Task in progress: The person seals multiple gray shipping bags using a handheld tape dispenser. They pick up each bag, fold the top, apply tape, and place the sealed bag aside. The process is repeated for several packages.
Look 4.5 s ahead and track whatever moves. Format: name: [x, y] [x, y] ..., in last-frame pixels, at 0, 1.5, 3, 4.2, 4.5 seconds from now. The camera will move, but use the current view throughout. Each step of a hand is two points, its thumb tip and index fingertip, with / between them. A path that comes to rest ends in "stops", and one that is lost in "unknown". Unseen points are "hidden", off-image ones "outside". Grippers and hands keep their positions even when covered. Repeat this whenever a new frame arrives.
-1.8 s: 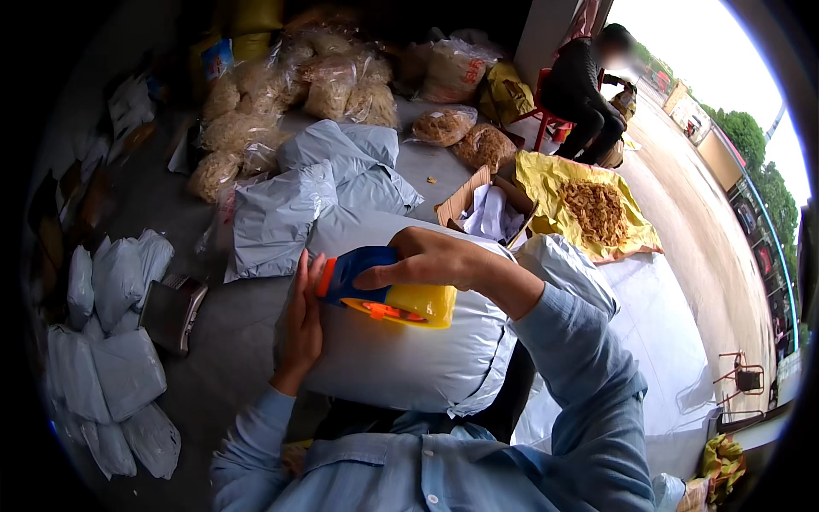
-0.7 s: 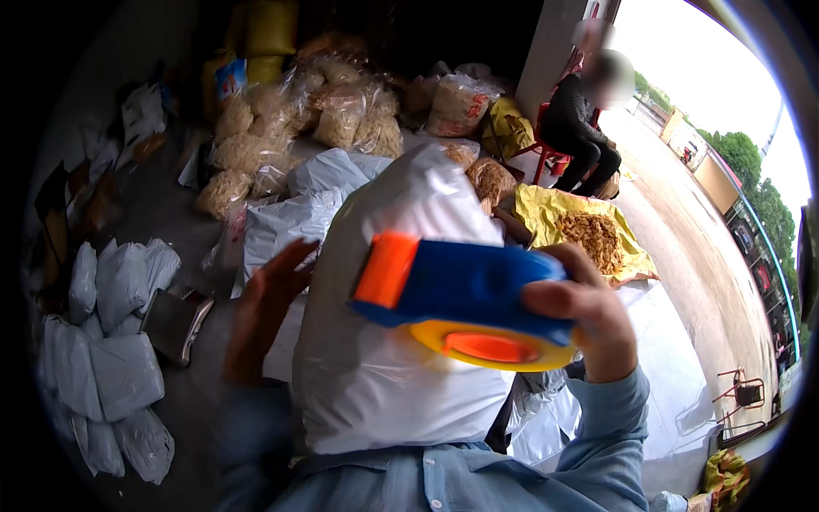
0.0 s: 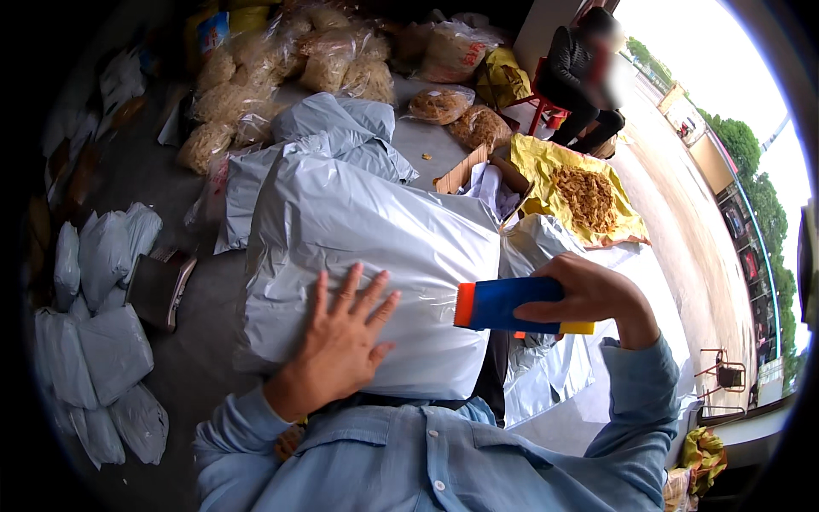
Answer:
blue and orange tape dispenser: [518, 307] [611, 331] [550, 235] [492, 219] [491, 218]
large gray shipping bag: [369, 282] [486, 268] [572, 274] stops
gray shipping bag: [246, 195] [246, 195] [246, 195] [309, 146] [350, 103]
left hand: [383, 338]/[394, 289] [409, 217]/[406, 173] [286, 235]/[281, 233] [305, 208]/[303, 206] [279, 139]/[278, 138]
right hand: [524, 319]/[543, 305] [608, 339]/[601, 330] [540, 255]/[557, 243] [487, 229]/[512, 224] [484, 228]/[495, 226]

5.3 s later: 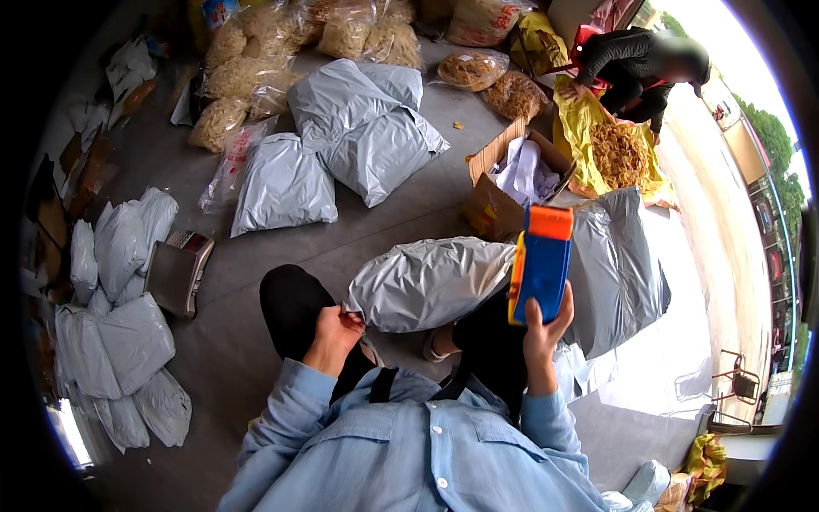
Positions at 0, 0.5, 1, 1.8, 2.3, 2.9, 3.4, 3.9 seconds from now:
blue and orange tape dispenser: [541, 265] [481, 332] [474, 332] [474, 377] [476, 367] [439, 313] [473, 335] [628, 408]
gray shipping bag: [429, 283] [426, 263] [427, 307] [431, 308] [440, 304] [406, 239] [439, 212] [492, 276]
left hand: [344, 302]/[346, 301] [398, 256]/[380, 212] [421, 342]/[413, 306] [409, 221]/[403, 224] [411, 321]/[425, 285] [379, 230]/[381, 202] [404, 229]/[406, 233] [190, 65]/[174, 87]
right hand: [531, 298]/[545, 281] [498, 366]/[497, 330] [498, 364]/[487, 334] [486, 394]/[488, 382] [492, 373]/[493, 366] [440, 320]/[448, 319] [478, 333]/[478, 337] [663, 446]/[660, 382]

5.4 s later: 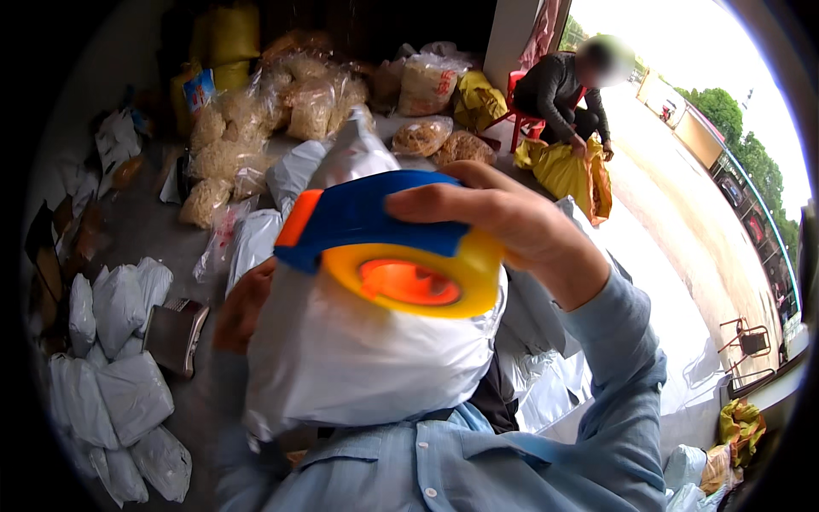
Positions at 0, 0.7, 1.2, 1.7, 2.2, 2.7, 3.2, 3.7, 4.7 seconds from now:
blue and orange tape dispenser: [390, 241] [509, 321] [582, 300] [504, 295] [514, 300] [584, 348] [629, 345] [628, 285] [613, 285]
gray shipping bag: [371, 314] [354, 295] [349, 302] [358, 320] [399, 309] [467, 306] [521, 267] [549, 258] [549, 258]
left hand: [253, 290]/[286, 257] [309, 322]/[294, 257] [421, 358]/[433, 315] [260, 323]/[255, 315] [285, 305]/[293, 298] [369, 318]/[358, 273] [436, 251]/[429, 212] [506, 277]/[520, 243] [402, 276]/[392, 234]
right hand: [401, 205]/[403, 205] [510, 328]/[528, 325] [531, 340]/[546, 312] [512, 290]/[509, 293] [509, 302]/[510, 307] [579, 352]/[580, 343] [626, 346]/[618, 337] [614, 286]/[628, 296] [591, 298]/[612, 299]

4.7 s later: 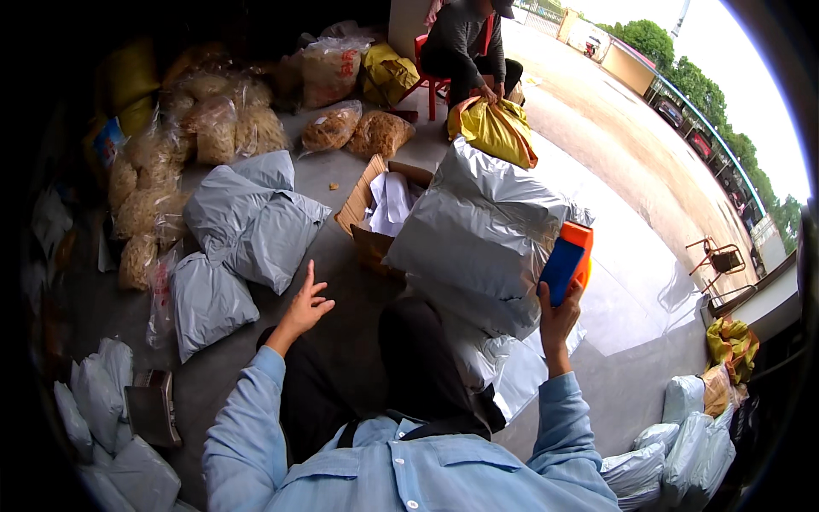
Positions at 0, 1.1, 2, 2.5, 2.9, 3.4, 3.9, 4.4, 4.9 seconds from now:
blue and orange tape dispenser: [567, 264] [459, 265] [387, 230] [340, 226] [348, 232] [354, 235] [367, 231] [364, 237] [358, 239]
gray shipping bag: [278, 238] [278, 238] [278, 238] [278, 238] [278, 238] [278, 238] [274, 242] [293, 278] [321, 330]
left hand: [332, 303]/[309, 260] [208, 378]/[217, 378] [191, 402]/[202, 404] [230, 354]/[232, 352] [269, 316]/[268, 312] [285, 298]/[280, 304] [289, 301]/[289, 305] [316, 353]/[319, 352] [294, 314]/[294, 310]
right hand: [544, 283]/[569, 279] [454, 294]/[468, 276] [388, 242]/[400, 226] [342, 244]/[360, 227] [340, 259]/[361, 241] [347, 260]/[369, 238] [359, 259]/[384, 226] [359, 264]/[378, 239] [352, 261]/[374, 242]

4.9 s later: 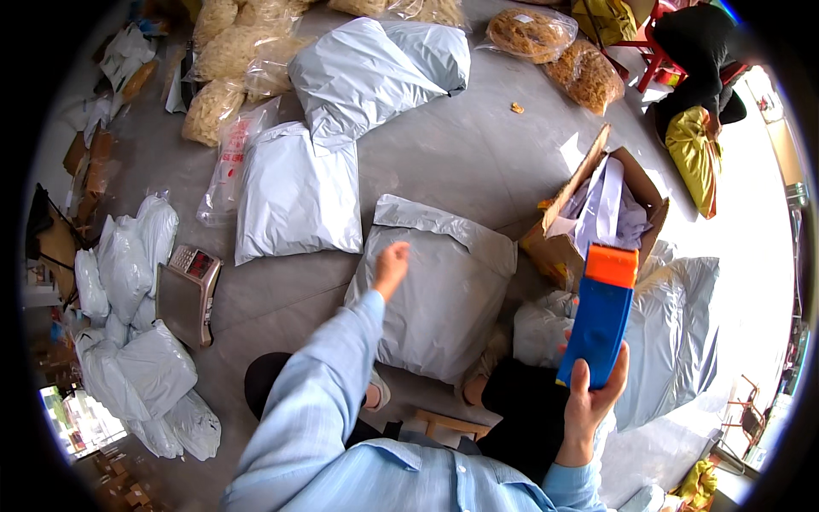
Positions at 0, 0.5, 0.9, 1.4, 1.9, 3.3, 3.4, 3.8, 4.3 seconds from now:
blue and orange tape dispenser: [598, 317] [604, 300] [600, 306] [598, 332] [518, 409] [474, 459] [477, 463] [486, 456] [526, 498]
gray shipping bag: [433, 289] [434, 291] [435, 290] [444, 346] [409, 370] [426, 374] [426, 374] [447, 347] [476, 424]
left hand: [407, 255]/[408, 248] [388, 211]/[370, 217] [408, 212]/[400, 217] [428, 321]/[426, 309] [434, 431]/[424, 434] [390, 190]/[382, 194] [396, 193]/[388, 196] [424, 252]/[428, 252] [468, 312]/[463, 297]
right hand: [579, 360]/[610, 331] [586, 350]/[631, 314] [580, 354]/[617, 322] [576, 365]/[602, 353] [516, 435]/[527, 406] [491, 496]/[494, 454] [494, 497]/[497, 460] [503, 488]/[503, 455] outside/[531, 479]

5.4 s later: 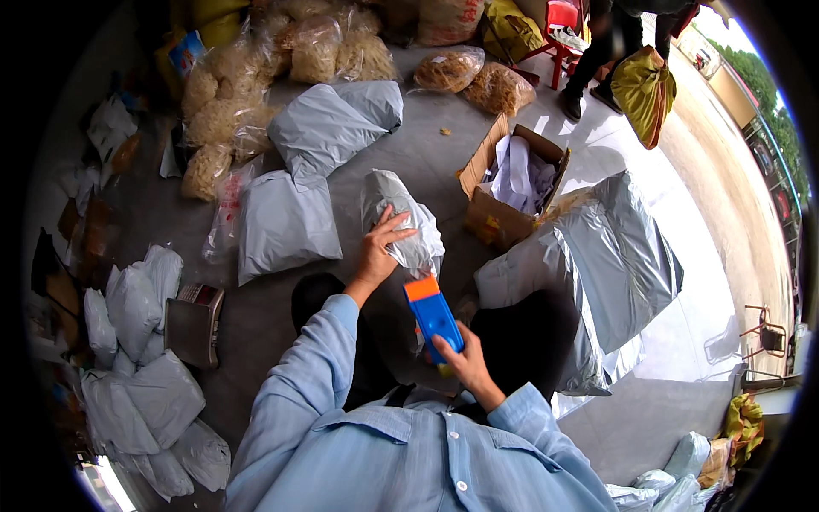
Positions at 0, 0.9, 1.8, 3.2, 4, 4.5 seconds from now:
blue and orange tape dispenser: [434, 320] [648, 418] [586, 375] [621, 361] [642, 377] [569, 471]
gray shipping bag: [402, 233] [589, 499] [511, 488] outside [528, 475] [476, 337]
left hand: [402, 242]/[414, 229] [408, 393]/[571, 354] [231, 238]/[257, 214] unknown
right hand: [436, 337]/[437, 330] [683, 472]/[673, 384] [616, 394]/[618, 353] [657, 380]/[645, 335] [703, 435]/[691, 357] [584, 496]/[576, 471]

